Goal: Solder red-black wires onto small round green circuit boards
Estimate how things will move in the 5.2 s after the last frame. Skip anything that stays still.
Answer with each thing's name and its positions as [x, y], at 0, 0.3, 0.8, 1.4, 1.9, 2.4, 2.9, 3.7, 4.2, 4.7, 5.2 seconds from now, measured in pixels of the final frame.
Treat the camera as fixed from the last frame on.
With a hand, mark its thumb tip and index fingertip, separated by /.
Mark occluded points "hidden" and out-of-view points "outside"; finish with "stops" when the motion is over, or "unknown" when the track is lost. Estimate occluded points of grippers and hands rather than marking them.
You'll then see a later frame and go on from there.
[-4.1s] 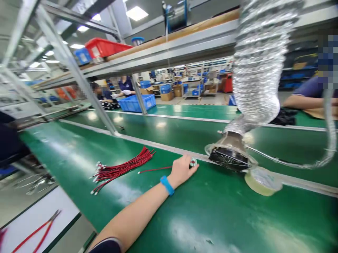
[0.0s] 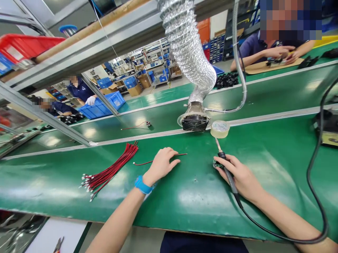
grey soldering iron: [228, 171] [228, 172] [207, 168] [228, 170] [240, 171] [238, 169] [239, 169] [238, 168] [242, 169] [239, 168] [236, 167]
round green circuit board: [217, 164] [217, 162] [197, 162] [197, 162] [198, 162] [199, 161] [200, 161] stops
red-black wire with white plug: [156, 161] [159, 161] [163, 168] [166, 167] [168, 166] [169, 166] [170, 165] [172, 165] stops
left hand: [177, 159]/[177, 156] [186, 151]/[186, 155] [195, 159]/[194, 162] stops
right hand: [220, 168]/[214, 158] [219, 166]/[213, 157] [197, 167]/[194, 154] [214, 159]/[208, 154] [221, 161]/[213, 164] [220, 160]/[212, 164] [223, 160]/[214, 163] [221, 159]/[212, 163] [225, 159]/[216, 163] [222, 158]/[213, 162] [219, 158]/[211, 161]

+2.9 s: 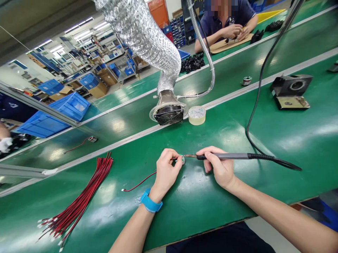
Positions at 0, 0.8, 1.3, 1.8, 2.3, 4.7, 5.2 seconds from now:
round green circuit board: [182, 160] [188, 155] [189, 155] [195, 153] [201, 150] [116, 139] [123, 122]
red-black wire with white plug: [150, 176] [156, 172] [158, 171] [162, 168] [168, 165] [102, 163] [113, 138]
left hand: [181, 156]/[181, 161] [181, 156]/[181, 161] [181, 156]/[181, 161] [181, 156]/[180, 161] [180, 155]/[180, 161] [156, 142]/[151, 142] [148, 121]/[144, 115]

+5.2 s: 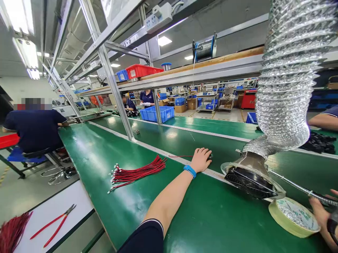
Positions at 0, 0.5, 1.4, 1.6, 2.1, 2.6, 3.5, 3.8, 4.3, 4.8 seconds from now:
round green circuit board: [210, 157] [205, 162] stops
red-black wire with white plug: [187, 157] [180, 162] stops
red-black wire with white plug: hidden hidden hidden hidden hidden [153, 155] [191, 202] [201, 197] [205, 194] [206, 193]
left hand: [212, 160]/[212, 152] [160, 165]/[161, 161] [150, 162]/[148, 165] [152, 163]/[149, 167] [154, 164]/[151, 166] [152, 160]/[152, 160] [223, 209]/[224, 214] [232, 212]/[233, 213] [233, 211]/[228, 215] [234, 213]/[227, 217]

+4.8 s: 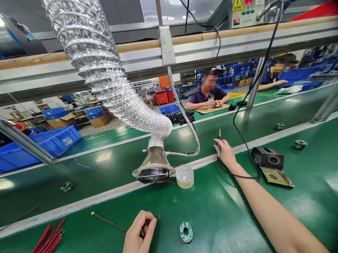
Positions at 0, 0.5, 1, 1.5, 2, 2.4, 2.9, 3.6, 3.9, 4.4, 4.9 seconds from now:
grey soldering iron: [219, 146] [223, 180] [207, 243] outside outside outside outside outside outside outside outside
round green circuit board: [186, 232] [186, 232] [187, 235] outside outside outside outside outside outside outside outside
round green circuit board: [230, 178] [218, 181] [218, 190] stops
red-black wire with white plug: [124, 229] outside hidden hidden hidden hidden hidden hidden hidden hidden hidden
left hand: [154, 221]/[153, 229] [154, 221]/[155, 226] [158, 238]/[159, 239] outside outside outside outside outside outside outside outside
right hand: [215, 145]/[213, 141] [214, 178]/[212, 168] [187, 246]/[191, 218] outside/[168, 252] outside outside outside outside outside outside outside/[212, 241]

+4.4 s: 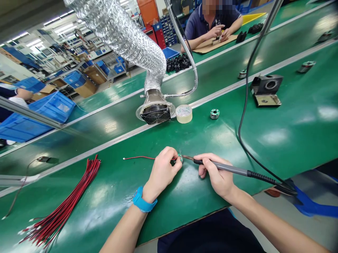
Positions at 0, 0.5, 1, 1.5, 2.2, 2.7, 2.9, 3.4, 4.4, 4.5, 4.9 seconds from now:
grey soldering iron: [220, 166] [224, 152] [219, 116] [220, 103] [218, 87] [223, 100] [230, 114] [215, 150] [200, 162] stops
round green circuit board: [180, 159] [181, 159] [178, 160] [180, 154] [123, 111] [79, 137] stops
round green circuit board: [242, 74] [242, 74] [242, 74] [242, 74] [226, 100] [217, 115] [213, 120] [175, 194] [167, 192] [167, 183] [166, 179]
red-black wire with white plug: [151, 158] [153, 157] [138, 161] [142, 152] [99, 121] [58, 149] stops
left hand: [178, 158]/[177, 162] [178, 157]/[177, 162] [177, 158]/[176, 162] [183, 162]/[180, 154] [134, 120]/[130, 111] [120, 149]/[118, 143] [94, 172]/[95, 171] [91, 167]/[97, 166] [174, 154]/[177, 156] [174, 156]/[177, 158] [176, 158]/[180, 157]
right hand: [203, 157]/[194, 160] [212, 143]/[203, 141] [210, 114]/[213, 102] [212, 97]/[214, 90] [211, 86]/[213, 79] [214, 102]/[215, 93] [220, 117]/[218, 103] [205, 153]/[201, 139] [190, 159]/[186, 149] stops

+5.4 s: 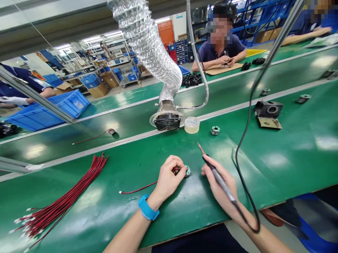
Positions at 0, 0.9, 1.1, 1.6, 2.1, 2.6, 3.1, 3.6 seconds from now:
grey soldering iron: [218, 176] [233, 182] [236, 181] [235, 180] [232, 180] [237, 180] [231, 180] [234, 178]
red-black wire with white plug: [152, 184] [154, 179] [154, 179] [154, 178] [155, 176] stops
right hand: [205, 168]/[202, 156] [214, 173]/[206, 174] [218, 172]/[209, 173] [216, 171]/[207, 171] [214, 172]/[205, 172] [217, 171]/[208, 170] [212, 171]/[204, 172] [216, 169]/[208, 170]

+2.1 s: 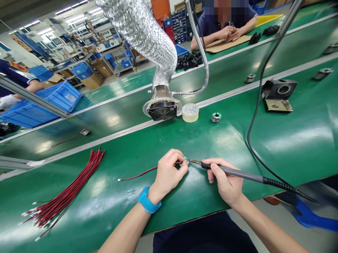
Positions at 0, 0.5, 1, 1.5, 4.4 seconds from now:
grey soldering iron: [232, 171] [238, 172] [231, 171] [235, 170] [228, 144]
round green circuit board: [185, 161] [186, 161] [186, 161] [186, 161] [131, 120]
round green circuit board: [250, 78] [250, 78] [250, 78] [250, 78] [214, 145]
red-black wire with white plug: [151, 169] [151, 169] [151, 170] [151, 169] [112, 133]
left hand: [185, 161]/[185, 165] [184, 161]/[184, 165] [185, 161]/[185, 164] [184, 161]/[184, 164] [87, 159]/[94, 158]
right hand: [212, 163]/[203, 164] [216, 162]/[207, 162] [211, 163]/[202, 164] [215, 161]/[206, 162] [211, 146]/[212, 132]

